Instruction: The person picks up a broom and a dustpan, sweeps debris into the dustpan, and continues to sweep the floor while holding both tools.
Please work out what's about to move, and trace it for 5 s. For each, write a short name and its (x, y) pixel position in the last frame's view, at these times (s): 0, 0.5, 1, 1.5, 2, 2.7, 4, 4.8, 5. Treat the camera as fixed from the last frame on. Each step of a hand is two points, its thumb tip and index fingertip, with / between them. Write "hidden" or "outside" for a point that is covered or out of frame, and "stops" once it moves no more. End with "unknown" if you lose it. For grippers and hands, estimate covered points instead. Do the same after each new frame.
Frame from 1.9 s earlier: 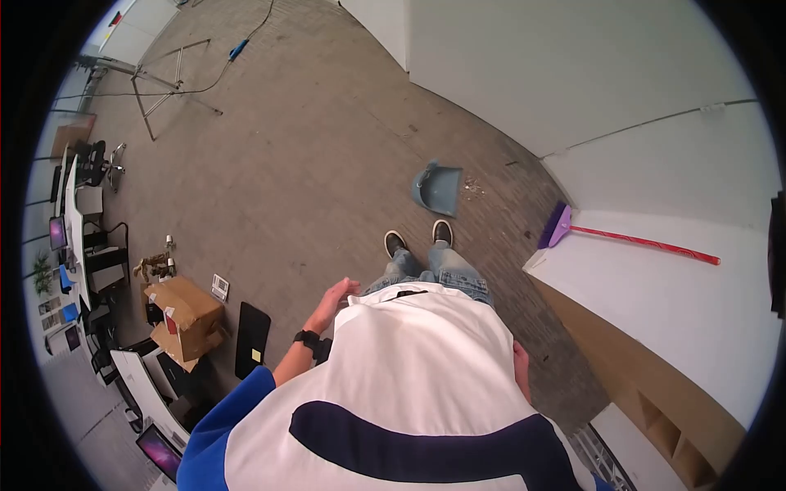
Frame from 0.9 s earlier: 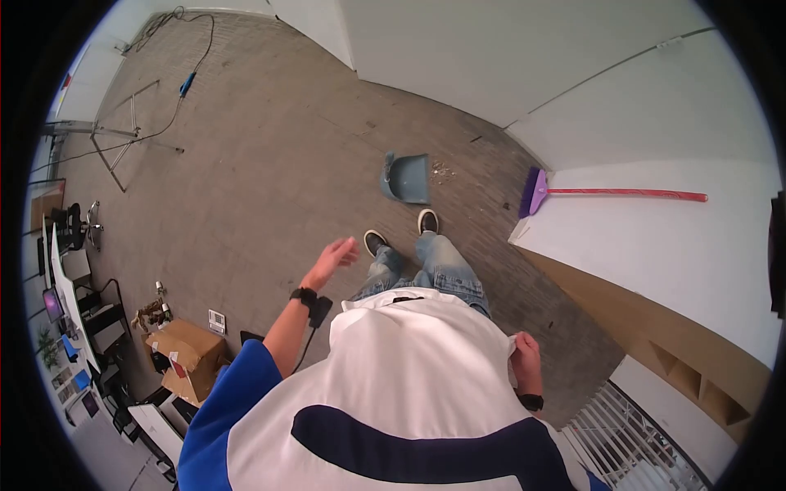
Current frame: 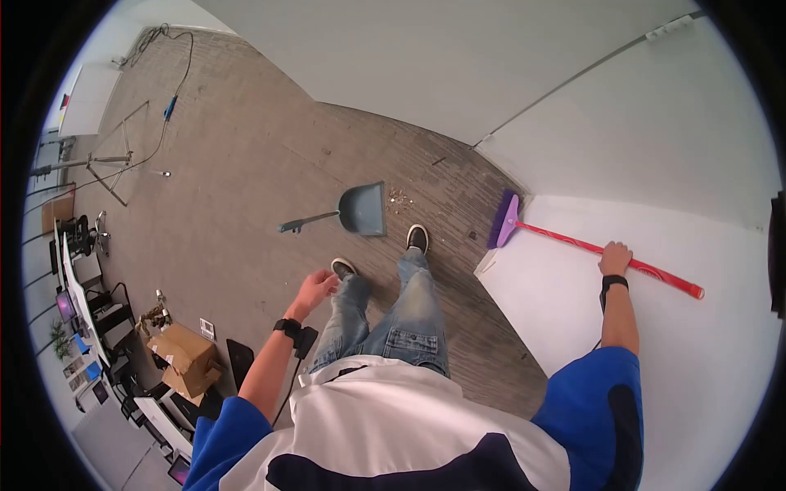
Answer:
purple broom with red handle: (575, 242) (554, 244) (412, 256) (431, 271) (474, 279) (440, 265) (438, 275) (433, 282) (409, 264)
gray-blue long-handled dustpan: (355, 211) (355, 211) (355, 211) (355, 211) (355, 211) (355, 211) (324, 196) (309, 202) (307, 202)
left hand: (335, 275)/(336, 279) (377, 245)/(379, 252) (451, 285)/(447, 276) (428, 303)/(425, 314) (471, 301)/(468, 307) (283, 207)/(281, 219) (265, 234)/(262, 238) (245, 241)/(242, 244) (243, 242)/(241, 244)
right hand: (610, 253)/(612, 250) (590, 276)/(596, 278) (443, 360)/(456, 351) (384, 425)/(390, 425) (460, 313)/(452, 319) (421, 268)/(426, 264) (415, 282)/(412, 276) (416, 270)/(411, 275) (392, 253)/(387, 257)

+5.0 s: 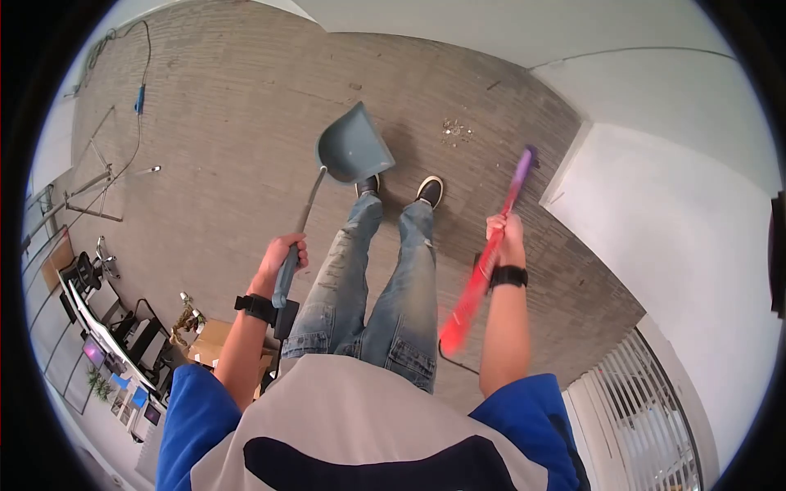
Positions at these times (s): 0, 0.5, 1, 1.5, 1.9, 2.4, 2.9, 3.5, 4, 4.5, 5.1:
purple broom with red handle: (506, 212) (529, 221) (530, 228) (541, 155) (512, 154) (491, 171) (433, 222) (489, 193) (428, 234) (485, 188) (462, 224)
gray-blue long-handled dustpan: (346, 150) (354, 151) (356, 153) (386, 148) (387, 150) (392, 150) (396, 156) (396, 154) (396, 158) (398, 158) (388, 158)
left hand: (303, 235)/(300, 239) (312, 230)/(309, 235) (324, 226)/(321, 234) (378, 178)/(378, 183) (393, 175)/(391, 177) (398, 188)/(395, 183) (389, 185)/(387, 190) (383, 195)/(385, 199) (383, 197)/(381, 202) (382, 202)/(380, 206) (362, 212)/(360, 216)
right hand: (510, 208)/(507, 216) (526, 222)/(525, 224) (535, 227)/(532, 238) (545, 173)/(545, 165) (508, 186)/(513, 177) (488, 212)/(496, 198) (445, 304)/(446, 288) (485, 227)/(490, 220) (436, 316)/(440, 300) (483, 219)/(491, 210) (476, 299)/(480, 283)

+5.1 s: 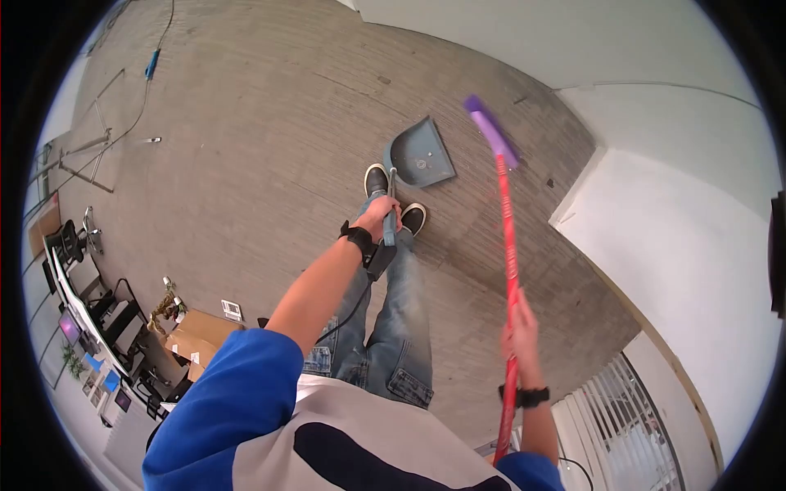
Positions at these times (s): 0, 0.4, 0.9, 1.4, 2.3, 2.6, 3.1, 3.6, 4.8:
purple broom with red handle: (508, 227) (544, 194) (452, 246) (494, 201) (395, 161) (439, 203) (439, 178) (412, 93) (454, 142)
gray-blue long-handled dustpan: (414, 156) (410, 163) (407, 167) (356, 167) (222, 229) (244, 219) (246, 207) (233, 210) (223, 228)
left hand: (398, 204)/(397, 208) (394, 208)/(390, 212) (403, 208)/(400, 211) (305, 263)/(313, 261) (237, 313)/(235, 321) (246, 309)/(248, 309) (243, 310)/(248, 307) (236, 317)/(241, 314) (228, 325)/(232, 323)
right hand: (518, 305)/(521, 289) (543, 218)/(544, 211) (452, 309)/(459, 291) (490, 299)/(492, 309) (502, 215)/(535, 224) (533, 290)/(558, 302) (551, 291)/(573, 306) (490, 143)/(517, 157) (553, 207)/(574, 221)

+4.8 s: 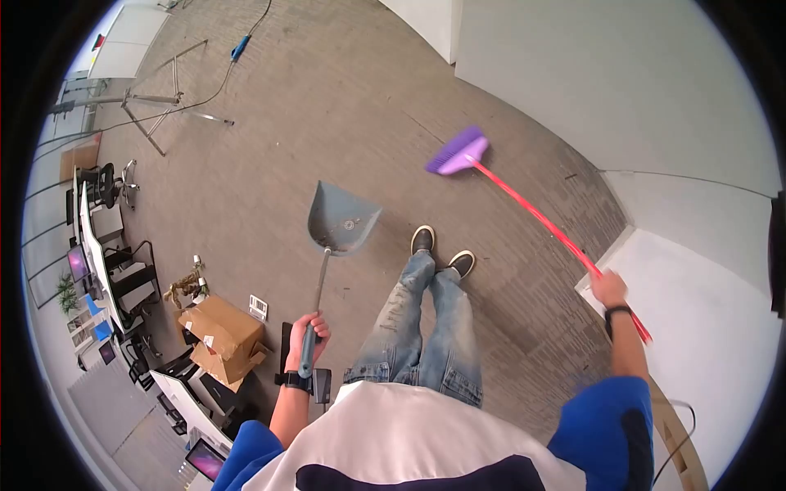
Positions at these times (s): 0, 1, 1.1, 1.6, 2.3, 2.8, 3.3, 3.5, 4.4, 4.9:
purple broom with red handle: (531, 209) (417, 179) (442, 196) (559, 283) (382, 335) (470, 305) (491, 331) (403, 347) (529, 332) (445, 359)
gray-blue long-handled dustpan: (338, 227) (313, 254) (309, 260) (339, 318) (317, 400) (334, 399) stops
left hand: (315, 313)/(320, 312) (301, 337)/(306, 335) (300, 342)/(307, 338) (329, 386)/(336, 382) (338, 454)/(342, 447) (349, 443)/(353, 438) (347, 439)/(352, 435) stops
right hand: (594, 269)/(605, 282) (466, 207)/(484, 212) (494, 230)/(511, 235) (618, 344)/(629, 354) (412, 331)/(425, 322) (536, 314)/(556, 306) (570, 365)/(590, 365) (459, 355)/(474, 351) (588, 364)/(603, 364) (507, 383)/(524, 379)

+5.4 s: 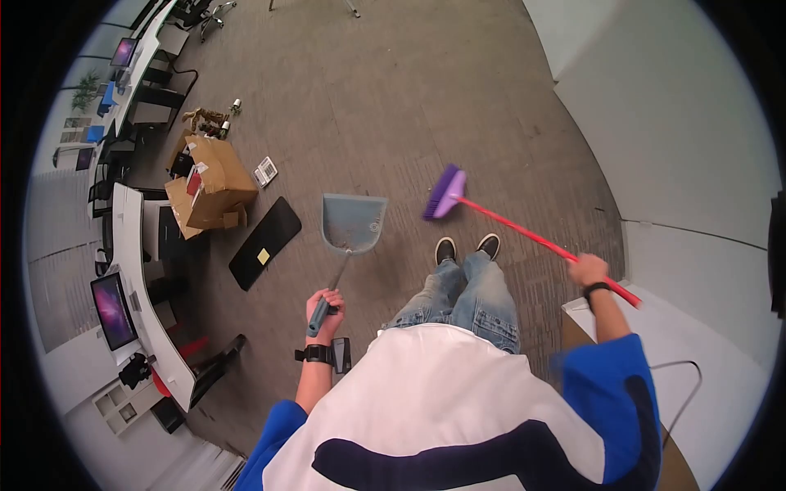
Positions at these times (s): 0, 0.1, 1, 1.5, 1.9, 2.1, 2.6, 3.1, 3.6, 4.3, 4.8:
purple broom with red handle: (518, 228) (553, 237) (439, 196) (543, 223) (600, 261) (604, 262) (607, 222) (622, 227) (619, 204) (552, 184) (592, 287)
gray-blue long-handled dustpan: (352, 228) (355, 229) (363, 221) (353, 222) (355, 221) (369, 225) (413, 173) (448, 158) (421, 139) (406, 113) (442, 108)
left hand: (327, 289)/(328, 293) (328, 289)/(327, 293) (328, 289)/(335, 289) (323, 291)/(332, 289) (325, 283)/(333, 283) (326, 279)/(329, 283) (361, 233)/(371, 237) (381, 202)/(393, 208) (365, 176)/(377, 182) (347, 144)/(345, 147) (379, 133)/(380, 136)
right hand: (571, 261)/(582, 266) (604, 275)/(616, 281) (477, 221)/(487, 227) (597, 262)/(606, 266) (649, 324)/(657, 338) (640, 347)/(642, 363) (637, 312)/(635, 330) (636, 314)/(630, 334) (634, 298)/(628, 318) (582, 241)/(587, 259) (600, 367)/(597, 386)

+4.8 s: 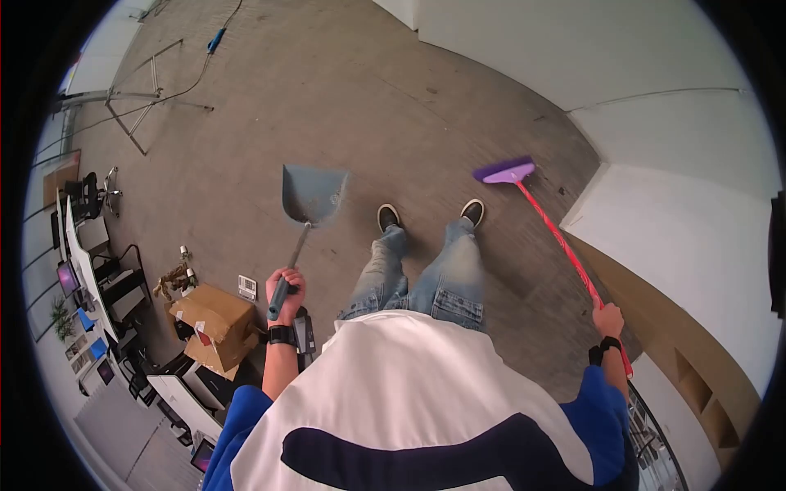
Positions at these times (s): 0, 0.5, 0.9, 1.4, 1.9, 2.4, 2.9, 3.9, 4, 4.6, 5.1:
purple broom with red handle: (553, 228) (513, 157) (571, 186) (584, 189) (576, 157) (571, 206) (602, 209) (570, 245) (551, 251) (597, 225) (567, 233)
gray-blue long-handled dustpan: (312, 201) (403, 186) (390, 198) (390, 202) (431, 136) (502, 94) (541, 94) (560, 98) (559, 97) (550, 104) (535, 104)
left hand: (285, 267)/(288, 269) (356, 262)/(364, 258) (348, 275)/(357, 269) (346, 267)/(350, 266) (376, 194)/(387, 194) (446, 127)/(451, 132) (491, 117)/(492, 121) (509, 117)/(505, 115) (509, 117)/(507, 119) (502, 119)/(500, 119) (484, 124)/(481, 124)
right hand: (598, 299)/(606, 313) (558, 198)/(565, 208) (616, 228)/(622, 235) (627, 253)/(632, 267) (605, 220)/(608, 235) (577, 307)/(570, 330) (591, 261)/(577, 282) (542, 312)/(522, 335) (530, 335)/(510, 362) (574, 279)/(556, 298) (546, 342)/(529, 363)

